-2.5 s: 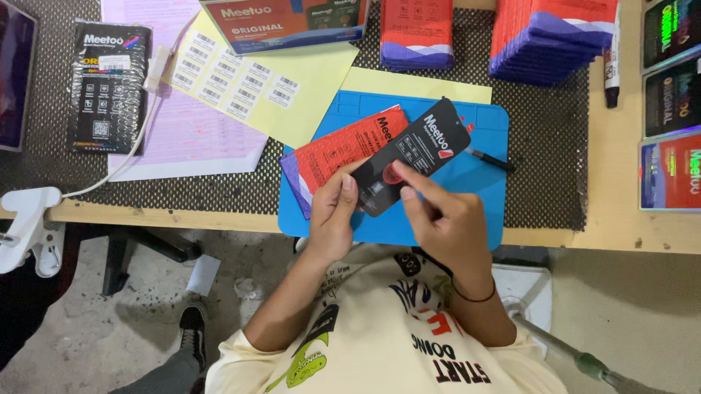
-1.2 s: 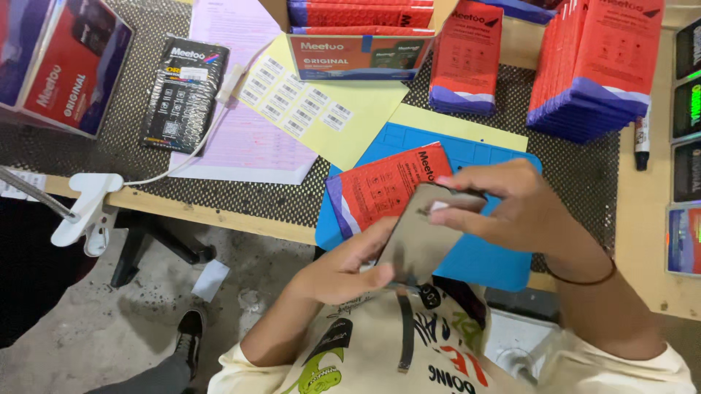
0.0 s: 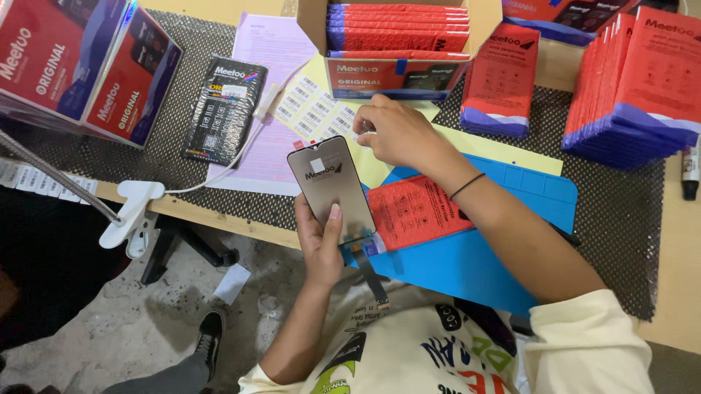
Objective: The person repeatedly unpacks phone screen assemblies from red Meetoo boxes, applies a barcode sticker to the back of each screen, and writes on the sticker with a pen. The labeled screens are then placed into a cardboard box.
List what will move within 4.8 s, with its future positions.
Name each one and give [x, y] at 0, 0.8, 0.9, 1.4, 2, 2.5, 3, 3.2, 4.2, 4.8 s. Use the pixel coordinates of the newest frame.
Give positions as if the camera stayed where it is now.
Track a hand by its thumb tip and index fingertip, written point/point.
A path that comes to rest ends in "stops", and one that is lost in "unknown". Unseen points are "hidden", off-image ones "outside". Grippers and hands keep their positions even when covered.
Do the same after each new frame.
phone screen assembly with flex cable: [332, 192] [331, 190] [332, 191] [331, 190] [436, 213] [451, 219] [458, 222] stops
white barcode sticker: [364, 140] [364, 140] [362, 137] [401, 153] [495, 256] [507, 249] [512, 244] [512, 244] [469, 237] [460, 231]
left hand: [333, 210]/[323, 187] [332, 208]/[323, 188] [332, 208]/[325, 188] [332, 210]/[323, 189] [446, 249]/[432, 203] [455, 244]/[446, 202] [460, 246]/[456, 209] [462, 246]/[458, 212] [466, 253]/[456, 219] [465, 257]/[459, 224]
right hand: [359, 142]/[360, 133] [379, 139]/[368, 122] [373, 142]/[353, 121] [409, 153]/[409, 150] [508, 263]/[513, 257] [518, 254]/[521, 252] [524, 254]/[525, 246] [523, 255]/[524, 247] [473, 249]/[484, 243] [463, 235]/[480, 222]

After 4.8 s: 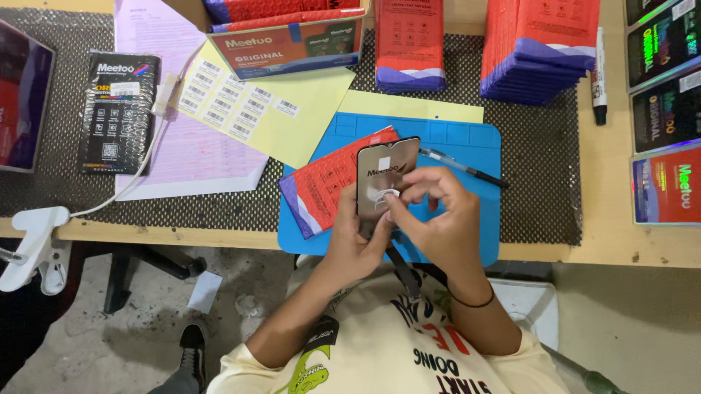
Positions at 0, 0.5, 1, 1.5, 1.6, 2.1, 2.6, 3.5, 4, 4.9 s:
phone screen assembly with flex cable: [383, 184] [375, 192] [367, 187] stops
white barcode sticker: [387, 195] [373, 202] [366, 197] [365, 199] [365, 202] [364, 197] stops
black and clear pen: [462, 167] [462, 167] [462, 167] [533, 191] [540, 229] [465, 251] [445, 240] stops
left hand: [396, 220]/[384, 188] [372, 201]/[366, 185] [347, 195]/[357, 183] [384, 206]/[360, 190] [390, 206]/[360, 191] [352, 190]/[354, 188] [354, 197]/[355, 174] [357, 195]/[361, 188] stops
right hand: [389, 198]/[402, 182] [388, 209]/[399, 184] [493, 190]/[490, 169] [492, 209]/[502, 198] [475, 228]/[495, 222] [400, 224]/[420, 231] [389, 195]/[403, 218] [390, 191]/[402, 216] [392, 190]/[405, 216] [394, 192]/[408, 222]

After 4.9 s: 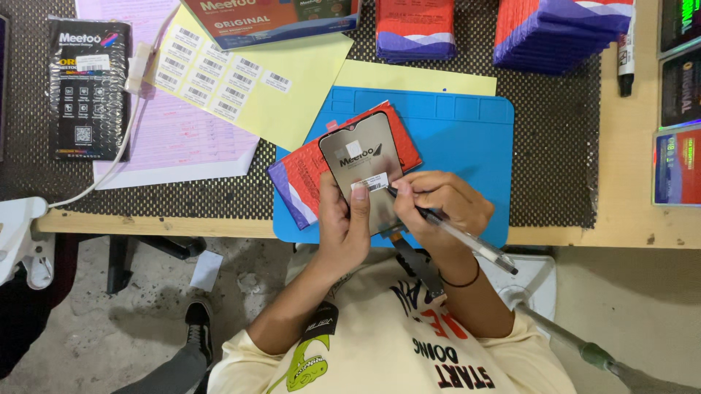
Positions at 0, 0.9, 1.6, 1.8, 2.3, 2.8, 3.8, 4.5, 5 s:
phone screen assembly with flex cable: [365, 173] [372, 183] [495, 183] [518, 161] [516, 157] [523, 162] hidden hidden hidden
red Meetoo bubble pouch: [329, 170] [329, 170] [329, 170] [342, 165] [370, 202] [368, 205] [385, 194] outside outside
white barcode sticker: [370, 184] [373, 192] [492, 187] [518, 161] [514, 157] [517, 167] hidden hidden hidden
black and clear pen: [452, 230] [493, 138] stops
left hand: [359, 182]/[362, 176] [350, 184]/[366, 170] [387, 223]/[384, 185] [397, 197]/[364, 129] [407, 226]/[391, 160] [420, 233]/[398, 171] [381, 187]/[391, 151] outside [405, 34]/[387, 23]
right hand: [398, 178]/[413, 210] [473, 162]/[510, 137] [538, 186]/[588, 143] [555, 176]/[604, 152] [548, 182]/[600, 166] [556, 186]/[618, 168] [430, 206]/[454, 178] [446, 204]/[443, 185] [446, 201]/[439, 185]

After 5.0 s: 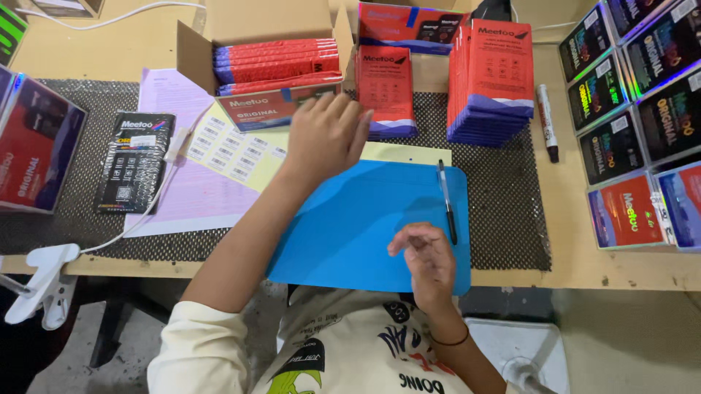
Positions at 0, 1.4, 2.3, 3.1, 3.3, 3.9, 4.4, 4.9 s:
red Meetoo bubble pouch: [386, 88] [396, 233] [359, 227] [331, 206] stops
phone screen assembly with flex cable: hidden hidden [494, 223] [376, 201] [376, 204] [399, 186] [394, 185] [382, 192]
left hand: [371, 123]/[358, 116] [392, 280]/[372, 202] [376, 259]/[372, 204] [367, 245]/[366, 218] [348, 240]/[367, 217] [381, 266]/[393, 253] [374, 257]/[393, 265] [389, 271]/[384, 253]
right hand: [412, 247]/[406, 234] [442, 251]/[452, 235] [554, 226]/[530, 222] [386, 247]/[381, 242] [393, 250]/[382, 240] [414, 241]/[406, 238] [408, 238]/[399, 234] [401, 244]/[392, 239]

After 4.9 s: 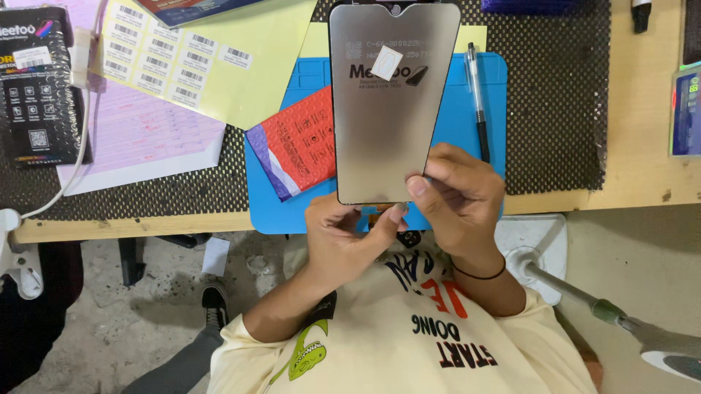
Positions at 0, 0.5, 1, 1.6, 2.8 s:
phone screen assembly with flex cable: [390, 105] [432, 78] [462, 57] [447, 51] [393, 100]
left hand: [403, 214]/[396, 191] [398, 213]/[414, 210] [410, 245]/[405, 213] [413, 252]/[430, 250] [411, 222]/[414, 187]
right hand: [419, 180]/[406, 172] [443, 166]/[436, 161] [476, 130]/[462, 134] [462, 136]/[450, 139] [429, 174]/[407, 171]

